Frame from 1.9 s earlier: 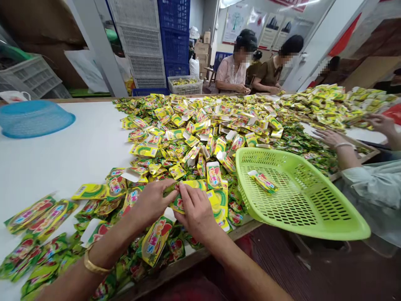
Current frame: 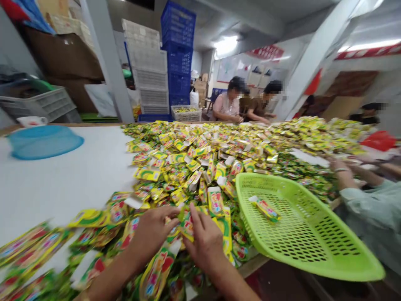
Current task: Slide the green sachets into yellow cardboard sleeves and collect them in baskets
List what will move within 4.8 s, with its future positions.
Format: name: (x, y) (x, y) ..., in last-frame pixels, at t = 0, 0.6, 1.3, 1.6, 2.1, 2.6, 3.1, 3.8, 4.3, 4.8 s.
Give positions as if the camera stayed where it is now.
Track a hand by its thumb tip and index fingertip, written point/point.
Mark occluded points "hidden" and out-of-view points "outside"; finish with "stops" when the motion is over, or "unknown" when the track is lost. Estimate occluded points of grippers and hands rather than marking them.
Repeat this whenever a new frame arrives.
yellow cardboard sleeve: (187, 224) (187, 230) (236, 216) (261, 209) stops
yellow cardboard sleeve: hidden (164, 216) (171, 225) (180, 228) (190, 231) (189, 229) (185, 232) (186, 235) (183, 236) (182, 239)
green sachet: hidden hidden hidden hidden hidden (177, 194) (171, 209) (171, 222) (169, 226) (171, 228)
left hand: (178, 218)/(182, 215) (189, 232)/(190, 247) (162, 211)/(165, 207) (172, 208)/(174, 214) (168, 216)/(168, 212) (177, 197)/(175, 196) (176, 210)/(171, 210) (173, 220)/(176, 216) (174, 221)/(175, 224) (179, 220)/(175, 221)

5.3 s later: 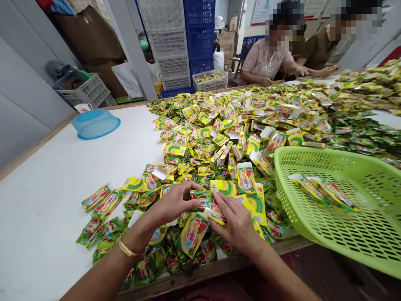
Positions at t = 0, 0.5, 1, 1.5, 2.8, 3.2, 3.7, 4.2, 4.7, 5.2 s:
yellow cardboard sleeve: (215, 210) (217, 210) (216, 215) hidden (340, 192) stops
yellow cardboard sleeve: (194, 234) (194, 234) (194, 234) (194, 234) (213, 216) (210, 211) (211, 208) stops
green sachet: hidden hidden hidden hidden (180, 175) (198, 189) (198, 189) (200, 193) (203, 195) (199, 207)
left hand: (205, 203)/(205, 196) (204, 203)/(210, 199) (212, 214)/(215, 223) (196, 195)/(202, 196) (183, 173)/(179, 181) (201, 190)/(199, 196) (203, 188)/(202, 182) (202, 196)/(206, 191) (206, 196)/(208, 195) (202, 195)/(208, 198)

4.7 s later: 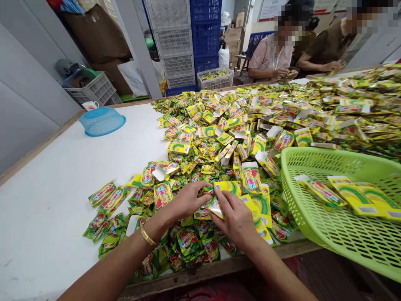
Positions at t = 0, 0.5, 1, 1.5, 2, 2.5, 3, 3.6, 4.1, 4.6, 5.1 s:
yellow cardboard sleeve: (217, 207) (215, 206) (213, 211) (215, 212) (215, 214) (218, 212) (214, 215) (218, 209) (221, 208) stops
green sachet: (206, 194) (202, 205) (202, 208) (203, 208) (204, 210) (208, 208) (205, 211) (210, 203) (214, 200) (214, 201) hidden
left hand: (209, 194)/(211, 194) (205, 194)/(211, 197) (209, 200)/(213, 201) (205, 198)/(208, 201) (209, 201)/(210, 211) (211, 196)/(203, 207) (211, 198)/(209, 200) (209, 202)/(205, 213) (214, 201)/(210, 211) (213, 205)/(210, 213) (214, 210)/(217, 220)
right hand: (211, 211)/(214, 190) (210, 211)/(211, 189) (208, 216)/(211, 191) (210, 217)/(212, 192) (210, 220)/(212, 196) (212, 217)/(216, 192) (209, 219)/(212, 194) (213, 213)/(219, 190) stops

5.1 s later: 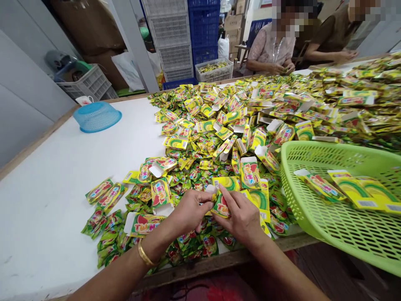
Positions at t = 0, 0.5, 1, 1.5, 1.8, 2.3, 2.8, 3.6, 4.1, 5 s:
yellow cardboard sleeve: (221, 205) (219, 206) (300, 179) (360, 193) stops
yellow cardboard sleeve: (226, 183) (226, 183) (226, 183) (226, 183) (224, 177) (224, 191) (223, 199) (214, 200) (214, 199) (211, 203)
green sachet: hidden hidden hidden hidden hidden hidden (183, 172) (199, 190) (198, 191) (202, 189)
left hand: (212, 206)/(215, 216) (217, 205)/(222, 209) (199, 174)/(207, 172) (197, 166)/(202, 165) (198, 163)/(203, 162) (195, 179)/(194, 173) (186, 178)/(186, 178) (201, 192)/(201, 183) (197, 193)/(203, 185) (203, 193)/(207, 185)
right hand: (213, 209)/(218, 185) (214, 209)/(218, 185) (282, 184)/(305, 159) (231, 193)/(221, 179) (228, 182)/(222, 164) (228, 181)/(239, 169) (226, 210)/(227, 188) (206, 206)/(208, 185) (211, 204)/(209, 184) (207, 206)/(207, 184)

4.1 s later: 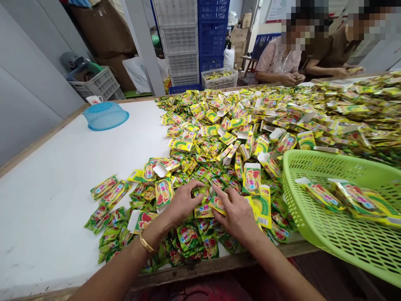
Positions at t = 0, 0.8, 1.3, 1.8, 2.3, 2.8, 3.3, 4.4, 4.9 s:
yellow cardboard sleeve: (217, 201) (214, 205) (217, 203) (343, 184) (331, 182) stops
yellow cardboard sleeve: (204, 211) (204, 211) (204, 211) (204, 211) (205, 209) (214, 210) (224, 196) (214, 203) (213, 206)
green sachet: hidden hidden hidden hidden (210, 185) (216, 185) (192, 188) (193, 200) (200, 197)
left hand: (201, 195)/(206, 187) (207, 195)/(210, 188) (217, 198)/(223, 213) (187, 170)/(191, 160) (212, 184)/(209, 189) (217, 189)/(215, 186) (201, 184)/(191, 182) (201, 197)/(194, 197) (203, 196)/(199, 200)
right hand: (214, 207)/(213, 186) (210, 208)/(211, 187) (213, 210)/(215, 187) (309, 178)/(355, 147) (209, 220)/(203, 201) (217, 218)/(213, 196) (231, 187)/(227, 178) (213, 211)/(208, 191) (212, 211)/(208, 190)

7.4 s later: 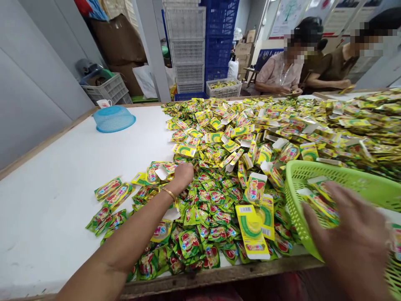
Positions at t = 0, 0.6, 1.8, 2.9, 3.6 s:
yellow cardboard sleeve: (392, 234) (399, 241) stops
yellow cardboard sleeve: (252, 232) (250, 235) (232, 218) (222, 211) (223, 213)
left hand: (191, 171)/(191, 173) (207, 182)/(208, 180) (208, 189)/(211, 181) (215, 196)/(212, 194) (212, 203)/(219, 200)
right hand: (305, 206)/(329, 183) (243, 222)/(247, 198) (225, 223)/(231, 200) (220, 214)/(223, 190) (217, 216)/(220, 191)

